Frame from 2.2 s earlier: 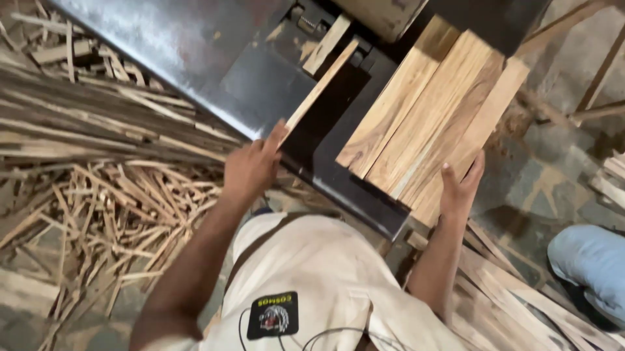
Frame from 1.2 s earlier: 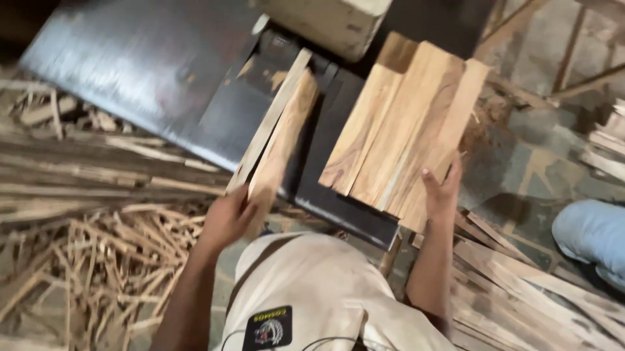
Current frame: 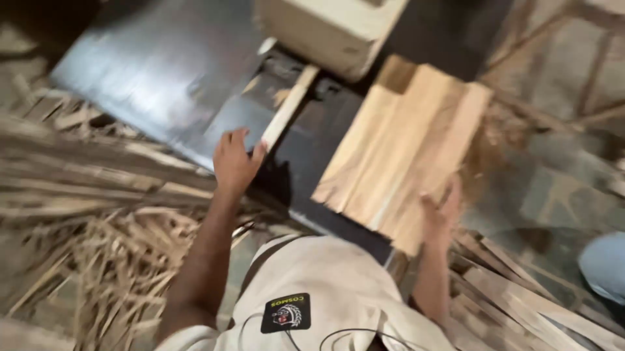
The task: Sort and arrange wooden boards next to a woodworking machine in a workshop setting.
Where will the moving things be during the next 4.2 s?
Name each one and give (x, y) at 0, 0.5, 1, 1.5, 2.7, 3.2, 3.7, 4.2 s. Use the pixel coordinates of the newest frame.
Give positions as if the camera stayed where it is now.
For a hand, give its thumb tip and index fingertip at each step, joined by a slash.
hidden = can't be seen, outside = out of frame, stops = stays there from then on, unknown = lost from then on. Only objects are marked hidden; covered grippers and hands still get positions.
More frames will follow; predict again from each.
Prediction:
pale grey narrow wood strip: (286, 111) (233, 189) (311, 142) (373, 123) (368, 134) stops
tan narrow wood strip: hidden (248, 129) (248, 129) (248, 129) (206, 163) (283, 133) (377, 145) (491, 187)
left hand: (273, 146)/(263, 134) (230, 236)/(221, 226) (285, 202)/(280, 189) (357, 153)/(355, 136) (221, 216)/(213, 207) (263, 196)/(268, 182) (300, 191)/(309, 182) (346, 215)/(354, 213)
right hand: (420, 196)/(452, 177) (418, 192)/(445, 173) (421, 180)/(449, 163) (419, 179)/(447, 164) (419, 184)/(446, 162) (416, 184)/(444, 168) (413, 190)/(438, 170) (402, 205)/(442, 174)

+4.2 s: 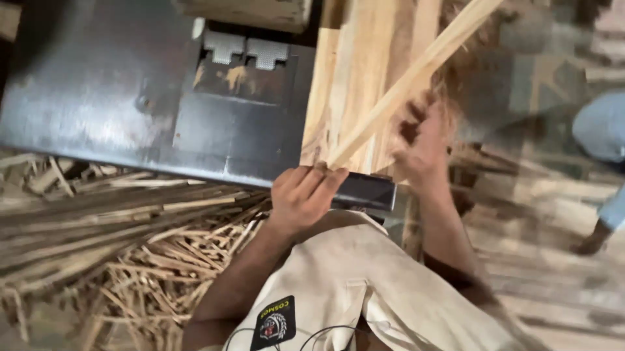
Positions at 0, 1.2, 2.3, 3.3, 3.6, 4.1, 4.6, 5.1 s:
tan narrow wood strip: (415, 80) outside outside hidden hidden hidden hidden hidden
light peach wooden board: hidden hidden hidden (273, 110) (265, 138) (273, 142) (272, 133) (375, 107)
left hand: (335, 176)/(341, 170) (351, 214)/(355, 220) outside (278, 174)/(270, 160) (261, 201)/(239, 196) (257, 218)/(247, 215) (256, 208)/(246, 203) (307, 201)/(303, 188)
right hand: (389, 145)/(421, 97) (522, 162)/(523, 135) (427, 165)/(456, 135) (410, 159)/(439, 126) (405, 156)/(432, 123) (404, 148)/(433, 114) (404, 147)/(433, 113) (369, 189)/(400, 122)

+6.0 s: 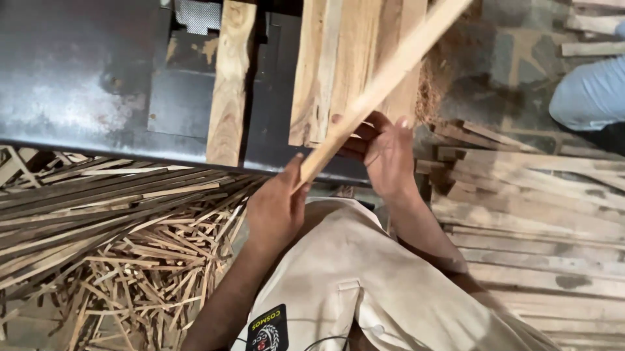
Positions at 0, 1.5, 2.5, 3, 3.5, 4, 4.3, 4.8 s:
light peach wooden board: (381, 90) (292, 51) stops
yellowish wavy-edged board: (231, 83) (221, 120) (215, 112) (430, 77) (456, 117) (458, 132) (445, 146) (429, 151)
left hand: (304, 185)/(297, 158) (237, 194)/(205, 181) (238, 201)/(239, 200) (315, 187)/(319, 161) (316, 199)/(318, 172) (315, 203)/(313, 170) (311, 205)/(304, 182) (305, 205)/(303, 183)
right hand: (403, 121)/(364, 121) (387, 115)/(422, 80) (359, 175)/(375, 115) (351, 146)/(390, 94) (390, 161)/(388, 125) (419, 168)/(379, 129) (461, 150)/(463, 110) (534, 123)/(484, 92)

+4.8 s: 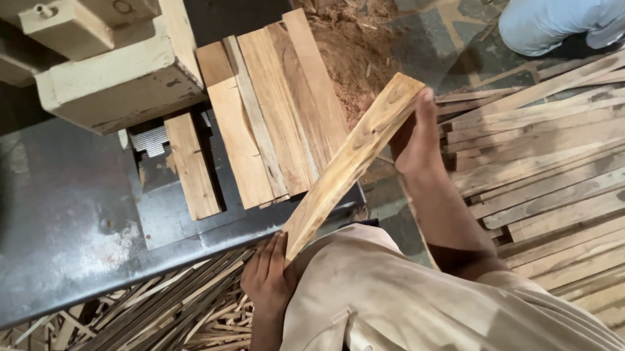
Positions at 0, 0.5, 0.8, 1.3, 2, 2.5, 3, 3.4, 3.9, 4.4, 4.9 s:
yellowish wavy-edged board: (353, 162) (315, 105) (325, 85) (286, 86) stops
knotty cracked wooden board: (192, 166) (192, 166) (192, 166) (194, 208) (172, 210) (180, 184) (211, 189) (263, 99) (264, 100) (256, 110) (256, 110)
beige narrow wood strip: hidden hidden hidden hidden (150, 212) (150, 212) (150, 212) (150, 212) (150, 212) (150, 212) (175, 220)
left hand: (289, 250)/(280, 232) (350, 212)/(333, 171) (256, 215)/(217, 206) (234, 265)/(212, 264) (220, 277)/(202, 255) (227, 221)/(196, 201) (215, 213)/(199, 194) (278, 123)/(259, 106) (288, 120)/(255, 103) (245, 150)/(230, 145) (228, 261)/(206, 256)
right hand: (431, 95)/(391, 84) (323, 148)/(347, 91) (333, 126)/(347, 76) (320, 118)/(325, 70) (322, 118)/(326, 72) (316, 119)/(319, 79) (313, 123)/(313, 88) (314, 119)/(313, 88) (299, 133)/(300, 97) (299, 137)/(294, 104) (290, 154)/(282, 123)

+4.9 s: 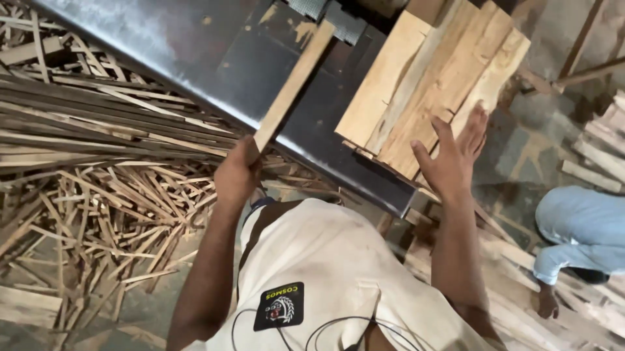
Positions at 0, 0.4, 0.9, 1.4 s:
beige narrow wood strip: (292, 90) (293, 108) (286, 149) (453, 103)
left hand: (262, 159)/(250, 137) (270, 176)/(258, 151) (262, 215)/(251, 204) (341, 188)/(347, 161)
right hand: (411, 144)/(432, 118) (405, 145)/(416, 119) (410, 138)/(420, 122) (351, 178)/(376, 129)

